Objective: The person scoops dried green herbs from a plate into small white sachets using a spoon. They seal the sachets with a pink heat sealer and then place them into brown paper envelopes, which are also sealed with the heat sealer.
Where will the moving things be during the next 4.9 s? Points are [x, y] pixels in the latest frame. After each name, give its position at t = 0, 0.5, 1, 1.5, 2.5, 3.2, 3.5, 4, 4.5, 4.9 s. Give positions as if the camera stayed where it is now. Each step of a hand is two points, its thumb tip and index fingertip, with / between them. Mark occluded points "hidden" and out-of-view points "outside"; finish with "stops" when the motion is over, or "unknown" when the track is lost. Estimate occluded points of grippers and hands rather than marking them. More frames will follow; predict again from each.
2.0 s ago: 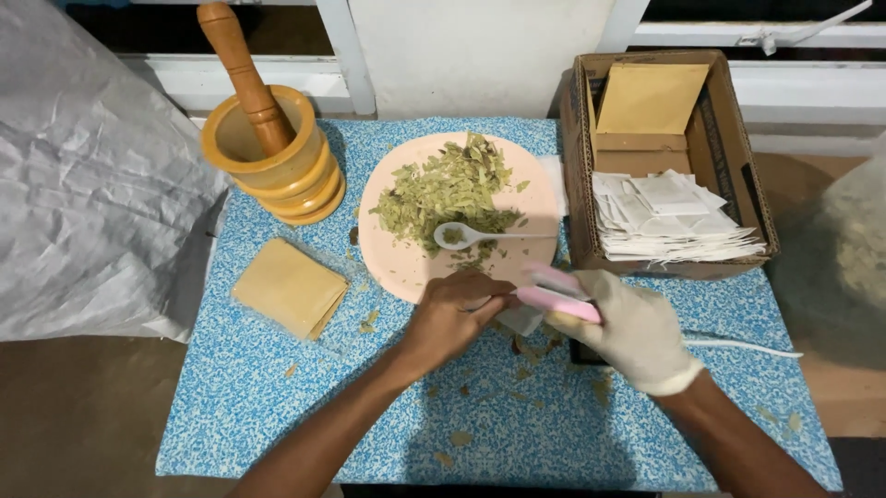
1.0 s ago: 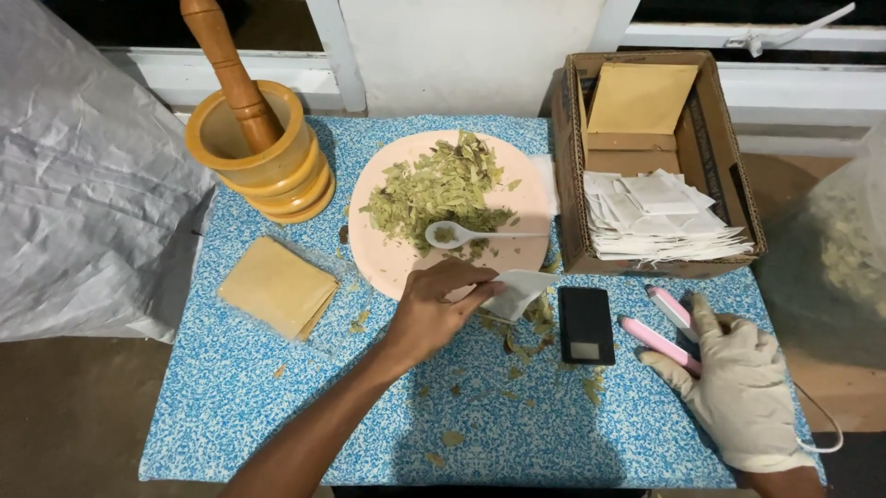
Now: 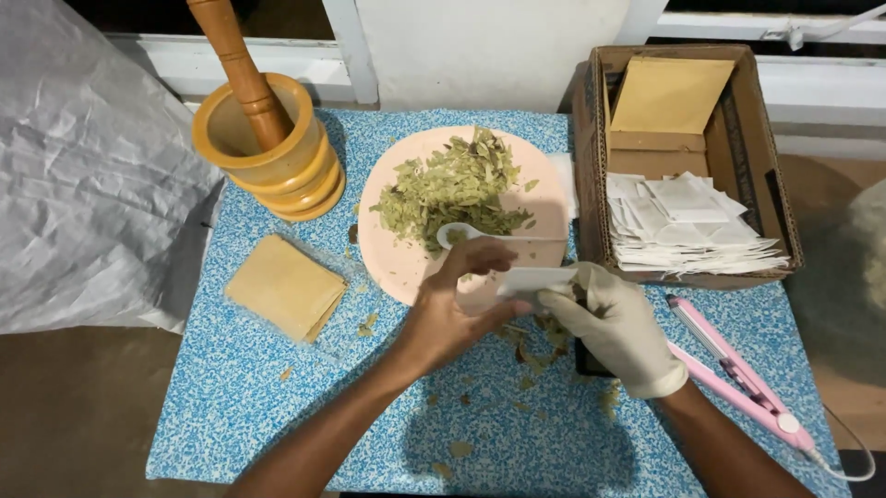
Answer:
white herb sachet: [533, 284] [528, 296] [529, 301] [418, 219] [397, 206] [428, 225] [464, 254] [504, 282] [490, 297] [517, 296]
brown paper envelope: hidden hidden hidden hidden hidden [409, 350] [504, 331] [522, 350] [529, 345] [526, 352]
left hand: [535, 312]/[512, 252] [518, 317]/[525, 304] [515, 314]/[521, 311] [421, 224]/[421, 221] [397, 210]/[398, 210] [434, 232]/[434, 226] [471, 260]/[470, 269] [518, 313]/[515, 288] [515, 299]/[506, 295] [520, 312]/[523, 309]
right hand: [549, 294]/[549, 296] [519, 307]/[536, 309] [517, 320]/[525, 306] [415, 338]/[410, 333] [325, 307]/[313, 311] [429, 369]/[422, 345] [532, 302]/[541, 301] [550, 312]/[541, 293] [544, 302]/[538, 286] [547, 313]/[542, 295]

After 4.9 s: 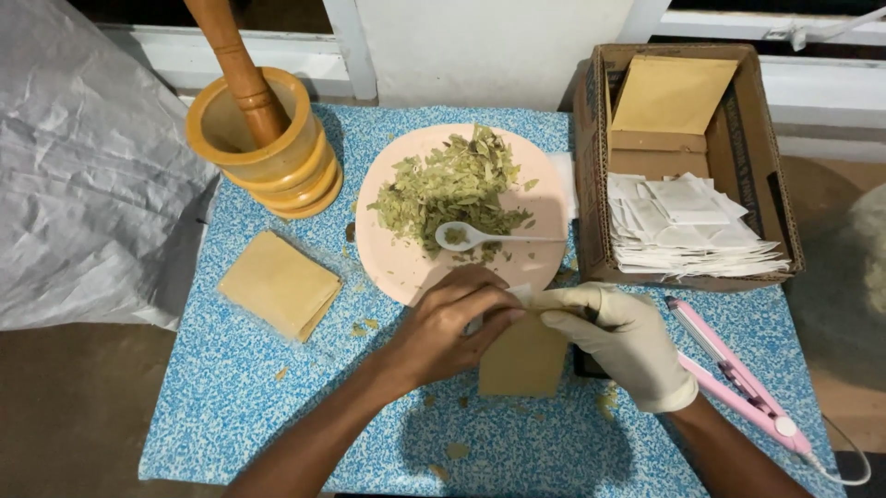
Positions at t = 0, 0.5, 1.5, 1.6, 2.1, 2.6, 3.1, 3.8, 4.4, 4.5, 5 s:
white herb sachet: [515, 296] [518, 296] [521, 295] [521, 295] [521, 296] [522, 303] [472, 336] [473, 338] [477, 313] [456, 297] [473, 295]
brown paper envelope: [523, 353] [517, 353] [517, 352] [518, 353] [517, 349] [519, 351] [520, 359] [514, 362] [528, 350] [541, 320] [535, 262]
left hand: [518, 313]/[522, 309] [518, 318]/[518, 314] [524, 320]/[527, 319] [523, 314]/[527, 315] [519, 322]/[522, 322] [521, 326]/[524, 322] [520, 333]/[526, 331] [516, 333]/[521, 333] [513, 312]/[516, 303] [481, 279]/[487, 285] [512, 294]/[487, 275]
right hand: [545, 314]/[540, 295] [536, 321]/[534, 301] [537, 323]/[534, 305] [537, 322]/[535, 303] [537, 321]/[535, 305] [544, 309]/[539, 297] [540, 319]/[529, 307] [548, 318]/[567, 330] [583, 338]/[557, 323] [590, 319]/[598, 335] [539, 279]/[536, 266]

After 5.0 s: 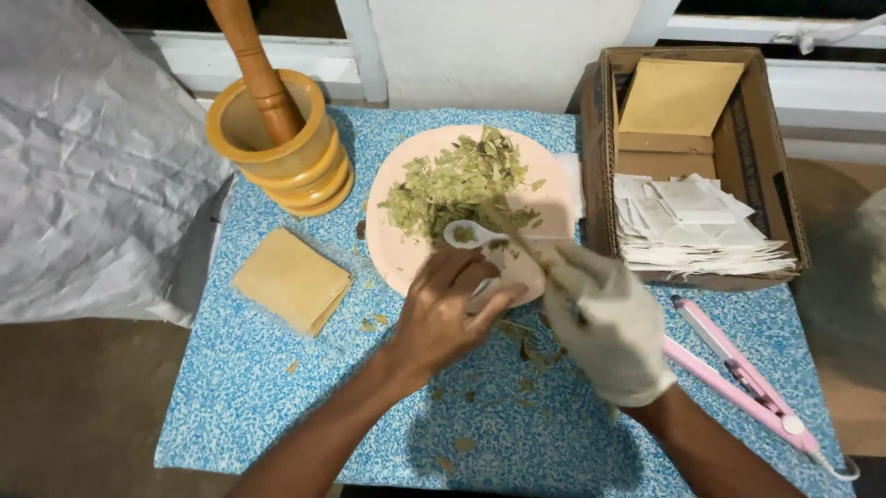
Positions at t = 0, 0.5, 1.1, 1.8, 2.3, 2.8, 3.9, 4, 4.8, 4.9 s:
white herb sachet: [482, 289] [483, 306] [460, 289] [434, 269] [431, 263] [436, 261] [439, 259] [438, 260] stops
brown paper envelope: [543, 259] [510, 261] [490, 260] [520, 244] [520, 250] [524, 256] [532, 278] [529, 276] [519, 278] [515, 277]
left hand: [520, 288]/[496, 270] [526, 284]/[514, 282] [517, 286]/[508, 290] [469, 236]/[468, 252] [464, 235]/[467, 254] [466, 235]/[472, 253] [470, 242]/[481, 253] [469, 241]/[478, 252] [456, 240]/[466, 247] [454, 238]/[464, 245]
right hand: [546, 275]/[544, 262] [536, 293]/[536, 279] [538, 285]/[531, 279] [568, 265]/[570, 242] [572, 263]/[575, 245] [562, 282]/[567, 280] [558, 288]/[547, 274] [562, 286]/[549, 269] [537, 337]/[537, 301] [526, 337]/[525, 291]

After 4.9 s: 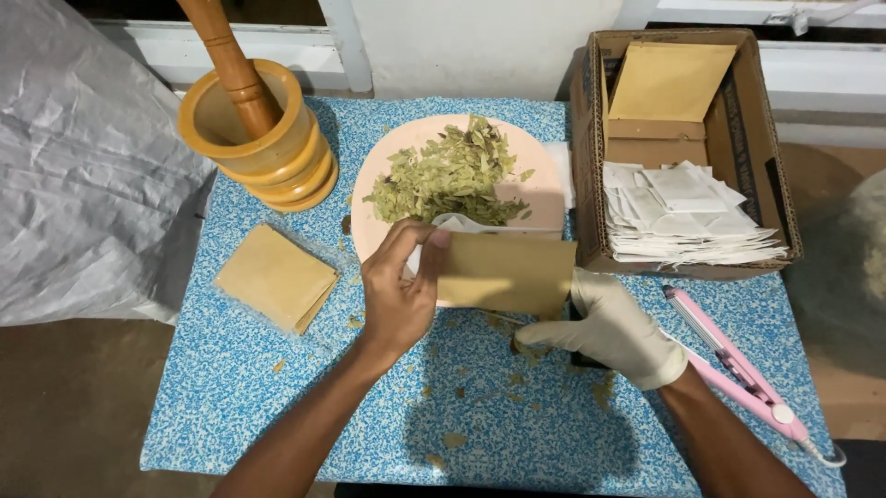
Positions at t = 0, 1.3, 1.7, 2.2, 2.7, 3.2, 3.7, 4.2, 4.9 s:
white herb sachet: [417, 257] [428, 248] [426, 242] [428, 243] [420, 261] [434, 267] [425, 274] [423, 264] [425, 258]
brown paper envelope: [504, 274] [511, 252] [502, 248] [503, 251] [516, 265] [526, 270] [520, 274] [521, 268] [527, 254]
left hand: [440, 235]/[450, 242] [454, 240]/[456, 248] [445, 231]/[449, 241] [451, 233]/[453, 241] [457, 241]/[460, 249] [468, 250]/[469, 256] [459, 242]/[466, 249] [459, 237]/[462, 245] [465, 238]/[463, 238]
right hand: [516, 335]/[515, 287] [552, 269]/[556, 247] [552, 271]/[566, 259] [539, 271]/[564, 249] [541, 287]/[542, 265] [537, 307]/[526, 284] [553, 300]/[544, 296] [559, 314]/[546, 294] [553, 308]/[537, 264]

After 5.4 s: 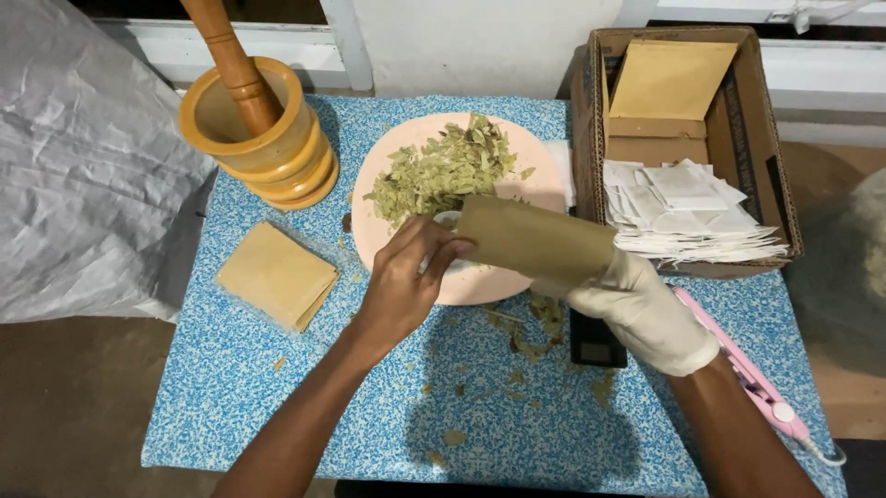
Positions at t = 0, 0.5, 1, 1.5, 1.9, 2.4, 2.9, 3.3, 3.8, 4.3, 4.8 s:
white herb sachet: [425, 259] [420, 252] [417, 248] [420, 223] [469, 242] [522, 263] [534, 277] [544, 289] [569, 251] [563, 257] [544, 266]
brown paper envelope: [533, 241] [528, 239] [509, 268] [508, 283] [502, 312] [502, 317] [485, 298] [515, 349] [480, 293] [482, 281] [480, 280]
left hand: [460, 241]/[465, 246] [456, 233]/[458, 243] [442, 229]/[452, 234] [423, 219]/[437, 217] [524, 354]/[520, 269] [521, 351]/[529, 271] [507, 336]/[510, 248] [531, 385]/[543, 302] [514, 327]/[496, 244] [517, 315]/[482, 232] [518, 308]/[478, 229]
right hand: [562, 298]/[546, 249] [565, 313]/[527, 269] [571, 305]/[532, 286] [582, 320]/[551, 292] [527, 378]/[487, 317] [523, 392]/[479, 330] [557, 291]/[555, 263] [528, 308]/[526, 271] [557, 263]/[581, 214] [551, 264]/[577, 229] [534, 277]/[558, 248]

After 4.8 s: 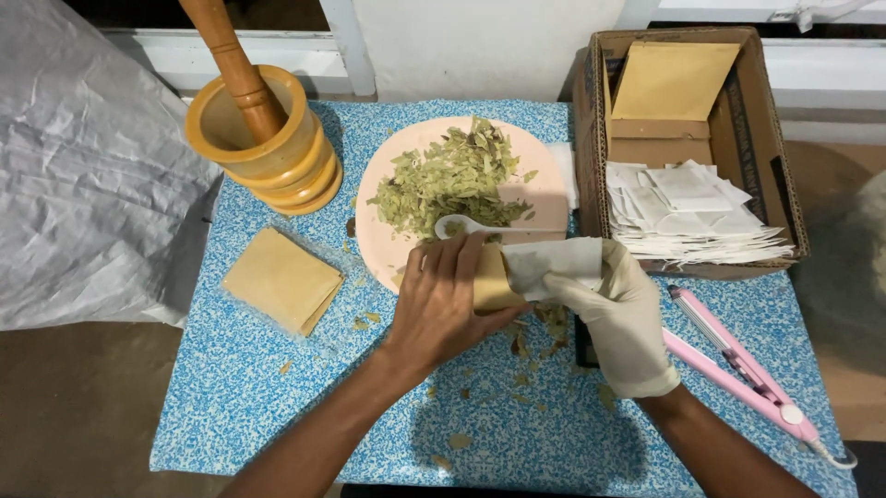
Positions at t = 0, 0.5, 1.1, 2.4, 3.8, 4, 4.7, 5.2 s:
brown paper envelope: [487, 279] [489, 279] [496, 284] [499, 320] [513, 338] [515, 340] [513, 336] [494, 304]
left hand: [525, 307]/[485, 229] [523, 305]/[483, 229] [528, 321]/[498, 238] [518, 375]/[526, 267] [532, 387]/[544, 296] [535, 392]/[548, 303] [535, 387]/[544, 296] [526, 355]/[516, 258]
right hand: [541, 276]/[565, 247] [541, 277]/[564, 249] [529, 300]/[550, 261] [550, 324]/[528, 328] [542, 368]/[564, 354] [545, 366]/[564, 348] [546, 370]/[545, 360] [566, 289]/[557, 265]

